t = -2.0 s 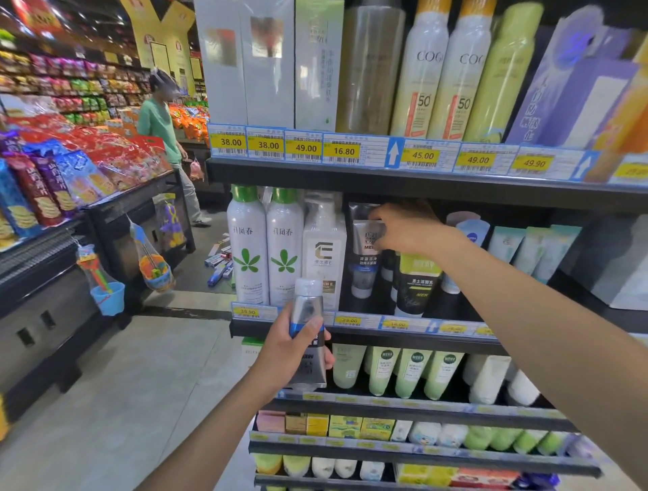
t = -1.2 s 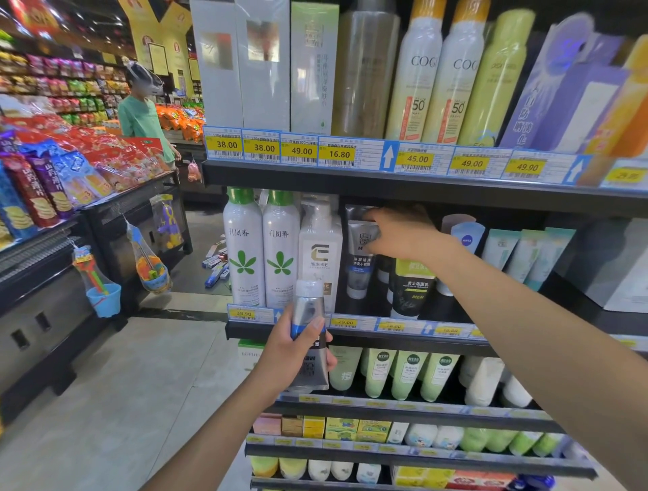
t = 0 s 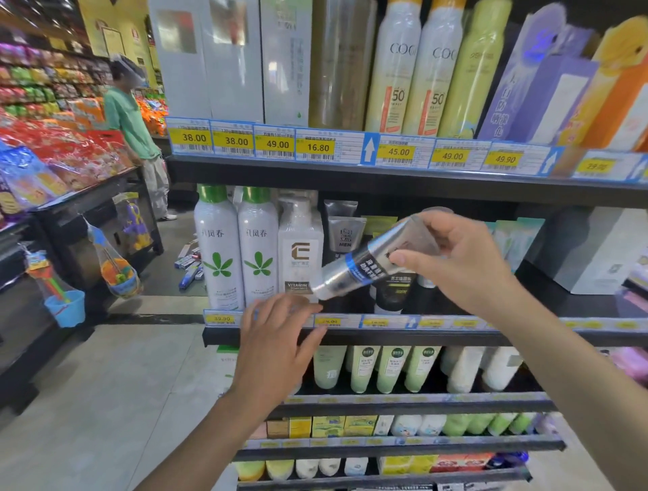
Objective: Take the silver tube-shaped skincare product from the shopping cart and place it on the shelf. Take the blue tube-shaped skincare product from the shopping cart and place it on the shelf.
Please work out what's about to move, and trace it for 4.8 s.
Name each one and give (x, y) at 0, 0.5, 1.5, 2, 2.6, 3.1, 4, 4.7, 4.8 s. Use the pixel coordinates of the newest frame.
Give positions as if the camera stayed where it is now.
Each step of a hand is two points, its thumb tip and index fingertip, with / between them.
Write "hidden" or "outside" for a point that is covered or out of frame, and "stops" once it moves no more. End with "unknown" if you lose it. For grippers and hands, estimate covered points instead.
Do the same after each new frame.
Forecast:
silver face wash tube: (375, 261) (347, 270) (340, 272) (340, 272) hidden hidden hidden hidden hidden
left hand: (321, 327)/(318, 309) (304, 344)/(298, 305) (302, 345)/(293, 307) (443, 401)/(429, 347) outside unknown
right hand: (392, 258)/(393, 234) (349, 256)/(344, 241) (365, 266)/(361, 229) (553, 392)/(558, 344) outside unknown

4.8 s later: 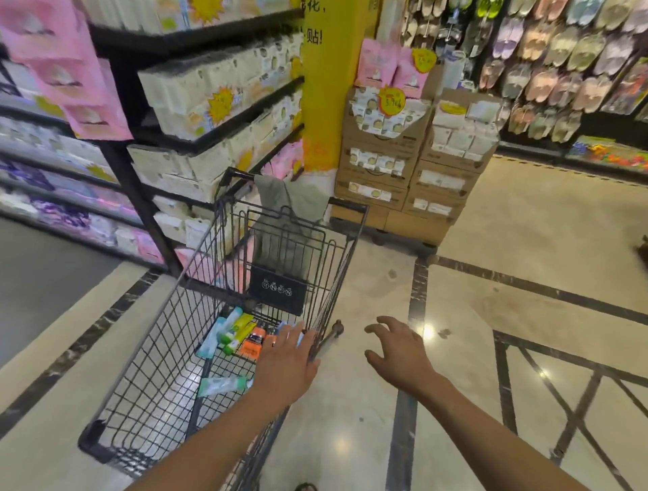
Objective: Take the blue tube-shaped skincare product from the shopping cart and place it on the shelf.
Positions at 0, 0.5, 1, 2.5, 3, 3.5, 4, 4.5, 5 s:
blue Nivea tube: hidden (281, 364) (281, 364) (268, 339) (273, 324) (255, 297) (207, 278) (109, 384) hidden
blue Nivea tube: hidden (281, 380) (281, 380) (284, 367) (274, 354) (234, 330) (186, 345) outside hidden
left hand: (313, 365)/(306, 344) (280, 312)/(270, 296) (245, 334)/(229, 334) (280, 395)/(279, 389) (275, 376)/(273, 373) (244, 347)/(242, 344) (207, 341)/(184, 347) (75, 490)/outside unknown
right hand: (366, 352)/(366, 328) (309, 290)/(301, 279) (271, 313)/(261, 310) (277, 330)/(274, 330) (279, 317)/(280, 315) (266, 291)/(259, 290) (203, 276)/(202, 276) (87, 397)/(70, 403) unknown

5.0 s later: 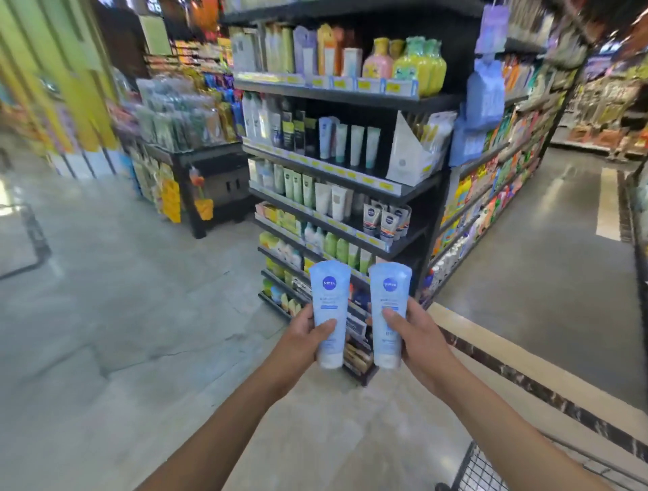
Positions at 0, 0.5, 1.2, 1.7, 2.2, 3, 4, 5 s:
blue Nivea tube: (389, 314) (293, 237) (231, 191) (237, 167) (271, 147) (301, 123) (300, 129) (300, 115)
blue Nivea tube: (330, 314) (251, 245) (200, 196) (207, 168) (250, 145) (261, 137) (265, 127) (293, 130)
left hand: (333, 327)/(336, 313) (255, 261)/(258, 252) (206, 208)/(206, 205) (215, 180)/(218, 176) (257, 160)/(261, 155) (269, 153)/(274, 149) (274, 144)/(279, 139) (302, 144)/(306, 139)
right hand: (384, 312)/(380, 302) (290, 241)/(286, 227) (233, 200)/(233, 189) (241, 176)/(244, 167) (274, 158)/(279, 150) (308, 135)/(313, 128) (306, 141)/(317, 137) (316, 164)/(321, 163)

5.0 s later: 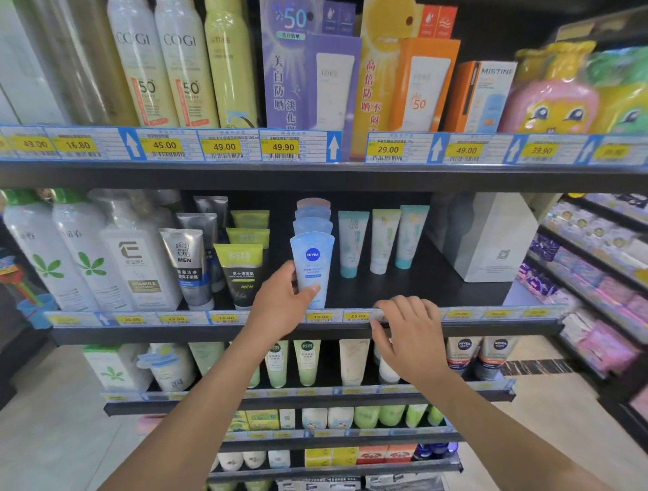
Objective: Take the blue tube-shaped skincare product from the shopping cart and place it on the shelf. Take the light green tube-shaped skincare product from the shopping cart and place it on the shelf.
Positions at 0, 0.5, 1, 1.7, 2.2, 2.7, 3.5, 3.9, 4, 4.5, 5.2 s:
blue Nivea tube: (313, 270) (312, 268) (309, 269) (293, 262) stops
left hand: (317, 285)/(306, 266) (314, 285)/(298, 266) (315, 299)/(297, 277) (479, 410)/(452, 329) outside unknown
right hand: (378, 317)/(381, 309) (379, 318)/(383, 311) (378, 320)/(380, 309) (617, 436)/(625, 372) outside unknown

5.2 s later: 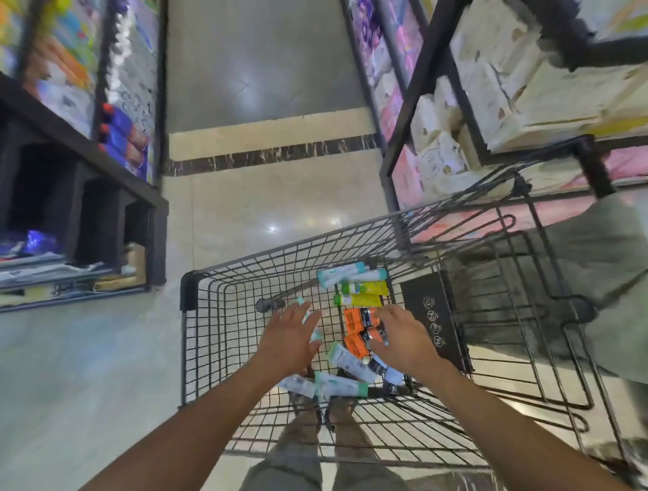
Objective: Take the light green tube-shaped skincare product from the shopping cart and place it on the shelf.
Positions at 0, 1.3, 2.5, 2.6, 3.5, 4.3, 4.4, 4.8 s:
light green tube with green cap: (308, 319) (308, 319) (314, 321) (308, 320) outside outside hidden outside
light green tube with white cap: (351, 363) (342, 350) (363, 329) (352, 322) outside outside outside outside
left hand: (319, 339)/(317, 308) (291, 364)/(283, 351) (312, 324)/(310, 313) (306, 323)/(303, 309) outside unknown
right hand: (370, 340)/(374, 314) (346, 368)/(347, 349) (361, 328)/(355, 322) (351, 323)/(347, 318) outside unknown

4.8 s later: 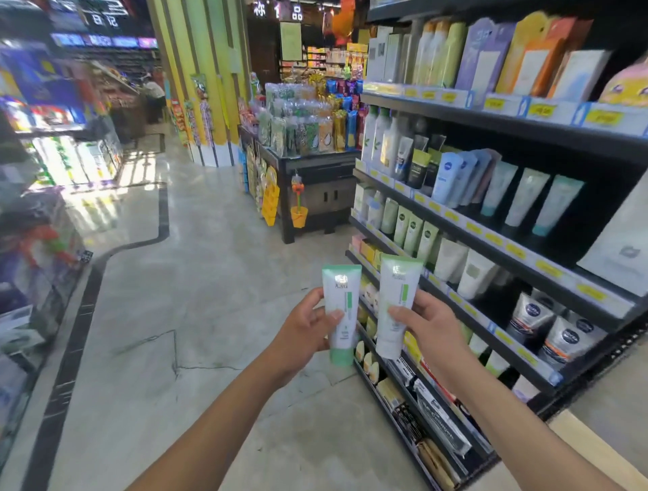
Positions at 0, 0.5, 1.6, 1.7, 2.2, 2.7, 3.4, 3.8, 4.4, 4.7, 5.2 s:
light green tube with green cap: (342, 315) (335, 245) (434, 214) (436, 213) (440, 215) (442, 213) (455, 201) (464, 179) (476, 183) stops
light green tube with white cap: (396, 306) (381, 245) (500, 197) (507, 194) (511, 202) (511, 203) (502, 211) stops
left hand: (336, 312)/(340, 295) (331, 239)/(337, 228) (431, 208)/(440, 202) (435, 209)/(444, 202) (438, 210)/(448, 203) (440, 208)/(450, 201) (456, 201)/(465, 195) (432, 214)/(440, 202) (432, 217)/(439, 203) stops
right hand: (393, 310)/(389, 288) (375, 244)/(377, 231) (492, 199)/(498, 189) (499, 197)/(506, 187) (503, 203)/(513, 195) (500, 210)/(520, 202) (467, 177)/(467, 177) (479, 154)/(476, 153) (490, 158)/(489, 162) (489, 159)/(493, 160) (486, 176)/(495, 163)

